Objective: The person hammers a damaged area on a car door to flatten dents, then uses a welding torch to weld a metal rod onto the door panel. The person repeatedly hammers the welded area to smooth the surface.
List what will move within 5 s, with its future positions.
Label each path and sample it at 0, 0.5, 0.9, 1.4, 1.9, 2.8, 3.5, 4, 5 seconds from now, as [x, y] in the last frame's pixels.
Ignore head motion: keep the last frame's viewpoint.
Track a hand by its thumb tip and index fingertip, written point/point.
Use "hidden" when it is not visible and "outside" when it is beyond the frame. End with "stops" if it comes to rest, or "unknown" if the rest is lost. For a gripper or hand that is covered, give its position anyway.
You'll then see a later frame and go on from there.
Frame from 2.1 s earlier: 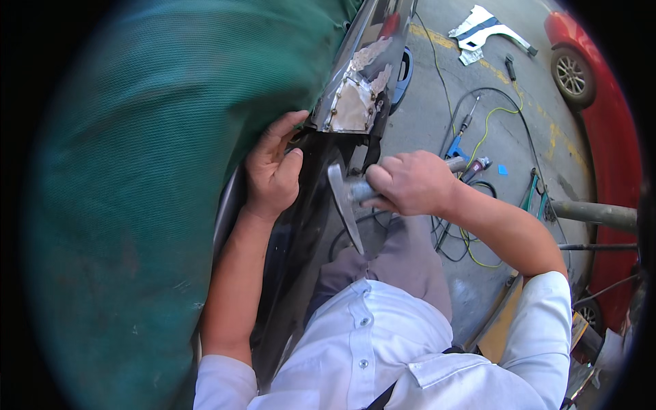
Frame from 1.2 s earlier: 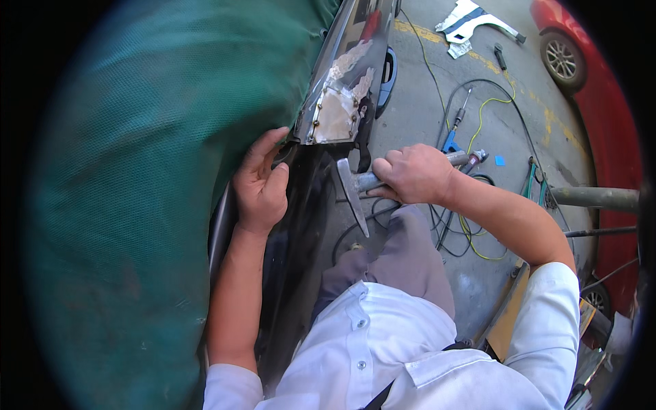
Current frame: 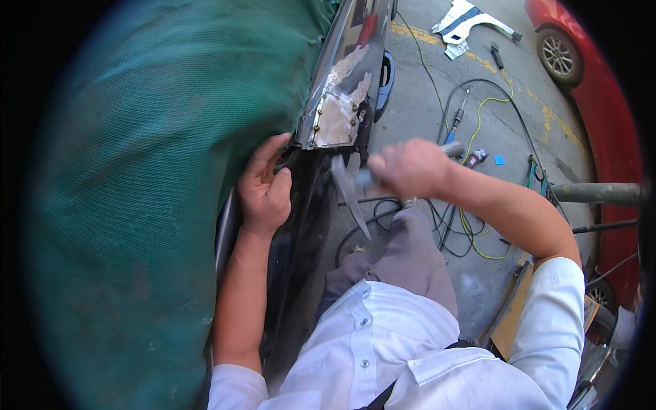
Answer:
steel body hammer: [365, 178] [367, 192] [368, 198] [363, 169] [354, 195] [356, 179] [376, 188] [386, 131] [342, 118]
dark car door with welded patch: [362, 69] [362, 69] [362, 69] [362, 69] [362, 69] [362, 69] [362, 69] [371, 68] [344, 66]
right hand: [372, 190]/[386, 169] [378, 202]/[390, 180] [379, 204]/[392, 182] [369, 179]/[387, 159] [365, 207]/[380, 184] [341, 188]/[337, 185] [353, 194]/[349, 185] [365, 130]/[370, 138] [339, 134]/[333, 122]

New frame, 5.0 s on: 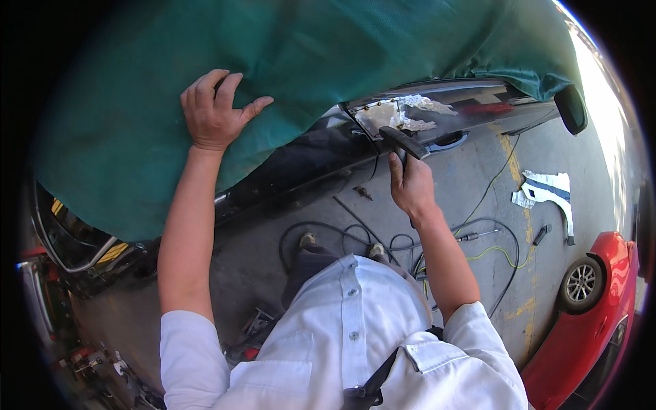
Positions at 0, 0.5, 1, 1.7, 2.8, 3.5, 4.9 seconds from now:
steel body hammer: [404, 149] [382, 144] [402, 143] [407, 200] [400, 186] [397, 175] [432, 174]
green tarp: [287, 56] [287, 56] [287, 56] [287, 56] [284, 59] [290, 50] [286, 42]
left hand: [269, 94]/[240, 76] [269, 94]/[244, 71] [268, 93]/[243, 70] [287, 124]/[303, 88] [329, 161]/[342, 147] [280, 102]/[305, 85] [352, 121]/[341, 130]
right hand: [392, 154]/[396, 145] [376, 149]/[384, 138] [389, 151]/[396, 143] [401, 209]/[409, 211] [391, 192]/[397, 190] [390, 187]/[396, 178] [437, 172]/[431, 168]

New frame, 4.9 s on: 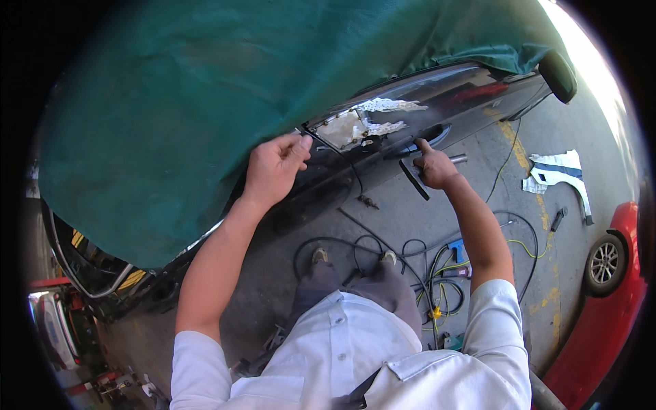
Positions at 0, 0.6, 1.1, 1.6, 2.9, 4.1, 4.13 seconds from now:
steel body hammer: [420, 174] [428, 179] [427, 200] [344, 221] [353, 208] [347, 197] [346, 199]
dark car door with welded patch: [425, 121] [449, 134] [434, 141] stops
left hand: [308, 139]/[305, 149] [292, 128]/[287, 142] [305, 142]/[313, 149] [329, 149]/[329, 158] [332, 153]/[337, 153] stops
right hand: [425, 172]/[419, 169] [420, 185]/[417, 180] [429, 197]/[427, 191] [345, 236]/[358, 227] [349, 230]/[361, 221] [344, 216]/[355, 208] [342, 220]/[353, 213]

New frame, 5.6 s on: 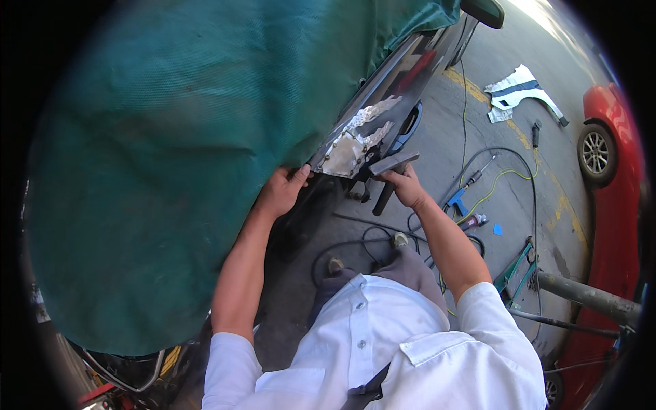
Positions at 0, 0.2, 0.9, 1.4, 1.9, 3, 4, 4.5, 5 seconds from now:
steel body hammer: [391, 176] [386, 164] [381, 157] [332, 150] [385, 207] [438, 253] [377, 220] [410, 219] [410, 219]
dark car door with welded patch: [401, 111] [398, 109] [377, 103] stops
green tarp: [190, 123] [190, 123] [184, 137] [185, 145] [196, 133] [197, 121] stops
left hand: [308, 168]/[308, 174] [294, 203]/[287, 212] [236, 170]/[227, 165] [231, 165]/[226, 165] [248, 183]/[245, 179] [405, 257]/[400, 246] [377, 227]/[372, 224] [344, 220]/[335, 218] [339, 219]/[333, 218]
right hand: [382, 173]/[377, 167] [378, 163]/[369, 159] [369, 162]/[371, 156] [322, 159]/[324, 155] [382, 210]/[382, 205] [436, 254]/[443, 247] [454, 278]/[457, 276] [457, 268]/[463, 269] [455, 269]/[460, 268]

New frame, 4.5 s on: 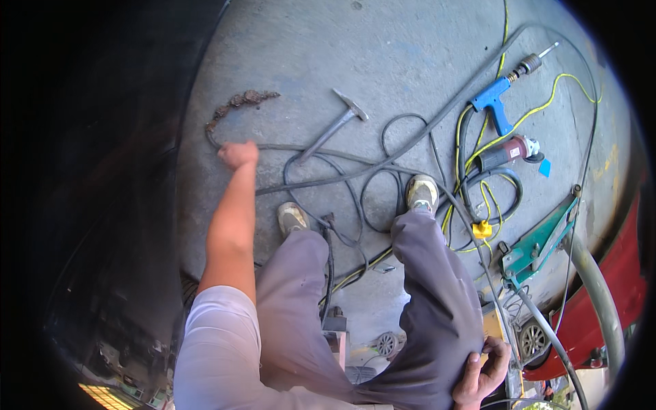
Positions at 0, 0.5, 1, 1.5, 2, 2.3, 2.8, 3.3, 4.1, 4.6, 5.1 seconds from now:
slag-encrusted metal rod on a cable: [242, 100] [242, 95] [250, 394] hidden outside outside [518, 310] [517, 274] hidden hidden hidden
black welding torch: hidden hidden [283, 285] [283, 285] [283, 285] [283, 285] [283, 285] [278, 361] hidden hidden hidden
left hand: [247, 141]/[232, 141] [237, 143]/[230, 140] [335, 315]/[317, 314] outside [398, 408]/[393, 401] [387, 386]/[381, 380] [308, 285]/[304, 284] [273, 239]/[265, 237] unknown
right hand: [475, 354]/[488, 342] [471, 353]/[483, 341] outside/[429, 401] outside [521, 399]/[519, 386] [532, 367]/[530, 362] [573, 320]/[561, 325] [573, 340]/[550, 338] unknown

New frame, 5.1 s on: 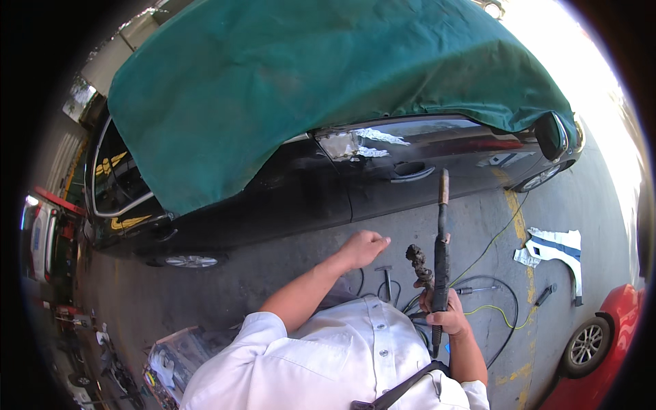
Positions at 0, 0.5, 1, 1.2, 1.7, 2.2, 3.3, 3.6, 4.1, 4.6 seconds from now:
slag-encrusted metal rod on a cable: [419, 266] [383, 254] [378, 237] [364, 197] [359, 192] [363, 183] [364, 174] stops
black welding torch: [442, 256] [403, 230] [404, 240] [410, 251] [398, 213] [349, 188] [333, 178] stops
left hand: [382, 236]/[380, 245] [338, 207]/[331, 217] [380, 223]/[388, 239] [366, 216]/[376, 230] [358, 209]/[368, 226] [365, 202]/[374, 219] [368, 208]/[376, 215] stops
right hand: [430, 319]/[428, 304] [394, 310]/[401, 298] [403, 325]/[395, 304] [420, 312]/[425, 273] [407, 252]/[415, 236] [367, 210]/[380, 227] [351, 190]/[359, 218] stops

